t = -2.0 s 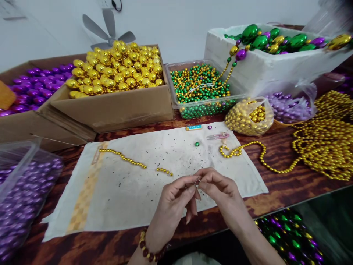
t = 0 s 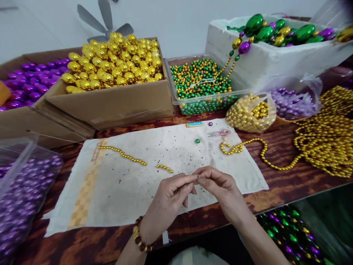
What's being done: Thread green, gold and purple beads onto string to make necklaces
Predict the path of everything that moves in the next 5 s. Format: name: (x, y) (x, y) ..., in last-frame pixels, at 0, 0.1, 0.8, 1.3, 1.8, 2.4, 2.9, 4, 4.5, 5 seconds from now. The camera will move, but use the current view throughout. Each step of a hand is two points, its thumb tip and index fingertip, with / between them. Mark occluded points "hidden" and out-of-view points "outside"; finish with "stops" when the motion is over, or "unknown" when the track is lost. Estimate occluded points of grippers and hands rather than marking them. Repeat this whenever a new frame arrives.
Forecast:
string with short row of gold beads: (124, 155) (124, 155) (124, 155) (124, 155) (124, 155) (119, 156) (122, 164) (125, 166) (113, 169) (107, 168)
left hand: (191, 185)/(201, 176) (191, 185)/(202, 177) (191, 187)/(203, 178) (191, 188)/(204, 186) (193, 186)/(203, 181) (172, 176)/(178, 165) (181, 200)/(191, 193) (175, 201)/(180, 200) (156, 194)/(159, 197) (176, 155)/(179, 154)
right hand: (201, 178)/(201, 186) (202, 179)/(201, 186) (203, 180)/(201, 185) (203, 177)/(200, 183) (213, 164)/(210, 171) (286, 175)/(289, 181) (263, 194)/(261, 183) (189, 203)/(190, 208) (295, 189)/(290, 190) (296, 151)/(294, 152)

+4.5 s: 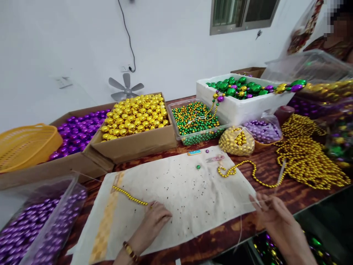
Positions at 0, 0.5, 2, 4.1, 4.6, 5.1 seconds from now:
string with short row of gold beads: (132, 198) (132, 194) (125, 204) stops
small round green bead: (198, 167) (198, 167) (180, 163) hidden hidden hidden
left hand: (171, 215)/(173, 220) (184, 179)/(186, 179) (177, 161)/(180, 161) (93, 153)/(92, 152) (92, 147)/(92, 150) (90, 150)/(90, 149)
right hand: (273, 200)/(272, 201) (264, 169)/(264, 170) (202, 191)/(204, 202) (94, 151)/(99, 154) (89, 151)/(91, 149) (86, 147)/(85, 145)

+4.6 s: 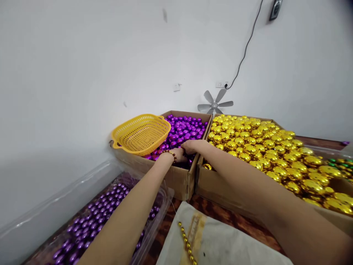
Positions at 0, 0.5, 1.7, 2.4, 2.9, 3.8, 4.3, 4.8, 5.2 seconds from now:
purple oval bead: hidden hidden (256, 248) outside outside outside outside hidden hidden
purple oval bead: hidden hidden (213, 218) (231, 224) stops
left hand: (189, 153)/(186, 155) (187, 156)/(185, 154) (213, 221)/(213, 206) outside outside outside/(278, 245) outside outside outside
right hand: (183, 155)/(184, 152) (184, 150)/(182, 146) outside/(247, 233) unknown

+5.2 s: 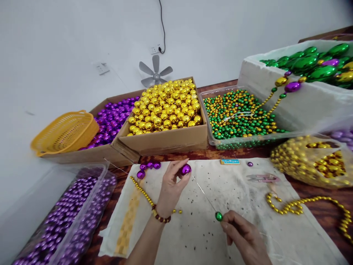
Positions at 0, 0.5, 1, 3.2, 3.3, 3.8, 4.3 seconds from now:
long thin needle: (207, 197) (206, 194) (202, 197) (231, 172) (227, 174) (219, 180) (218, 190)
small round green bead: (219, 216) (218, 215) (212, 216) (241, 202) (238, 204) (232, 206) (220, 201)
purple oval bead: (186, 169) (187, 167) (185, 165) (236, 188) (233, 190) (224, 192) (215, 190)
small round gold bead: hidden hidden hidden (219, 150) (212, 155) (205, 157) (210, 181)
left hand: (190, 173)/(187, 161) (190, 171)/(187, 160) (183, 165)/(183, 157) (216, 148)/(224, 148) (210, 153)/(216, 152) (203, 158)/(202, 157) (209, 171)/(211, 171)
right hand: (224, 220)/(226, 232) (222, 220)/(224, 232) (217, 220)/(219, 232) (246, 208)/(245, 220) (244, 209)/(243, 221) (237, 212)/(238, 224) (223, 206)/(225, 214)

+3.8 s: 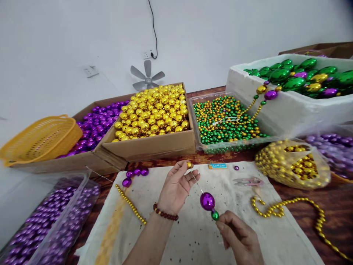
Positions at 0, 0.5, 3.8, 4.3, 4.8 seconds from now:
long thin needle: (201, 188) (200, 199) hidden hidden hidden
small round green bead: (215, 215) (205, 210) hidden hidden hidden
purple oval bead: (207, 201) (200, 198) hidden hidden hidden
small round gold bead: (189, 165) (196, 188) hidden hidden hidden
left hand: (187, 166)/(187, 164) (193, 179)/(196, 179) unknown
right hand: (220, 221)/(221, 234) (208, 215)/(210, 223) unknown

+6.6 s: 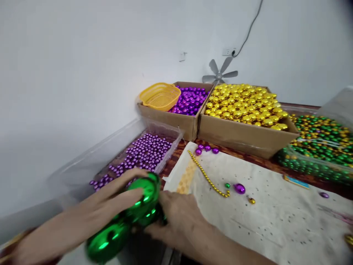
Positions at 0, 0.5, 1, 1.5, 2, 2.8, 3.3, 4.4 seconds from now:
long thin needle: (245, 226) (245, 226) (245, 226) (245, 226) (245, 226) (296, 197) (287, 195) (285, 195)
large green oval bead: hidden hidden (234, 153) (253, 159) (253, 160) (280, 164) (277, 158) (296, 171)
handful of large green oval beads: (131, 215) (232, 142) (245, 136) (258, 147) (273, 146) stops
right hand: (148, 227)/(155, 206) (225, 161)/(229, 159) (235, 156)/(237, 148) (277, 209)/(273, 210) (280, 234)/(269, 229) (317, 213)/(304, 215) (321, 220)/(305, 218) (307, 207)/(294, 207)

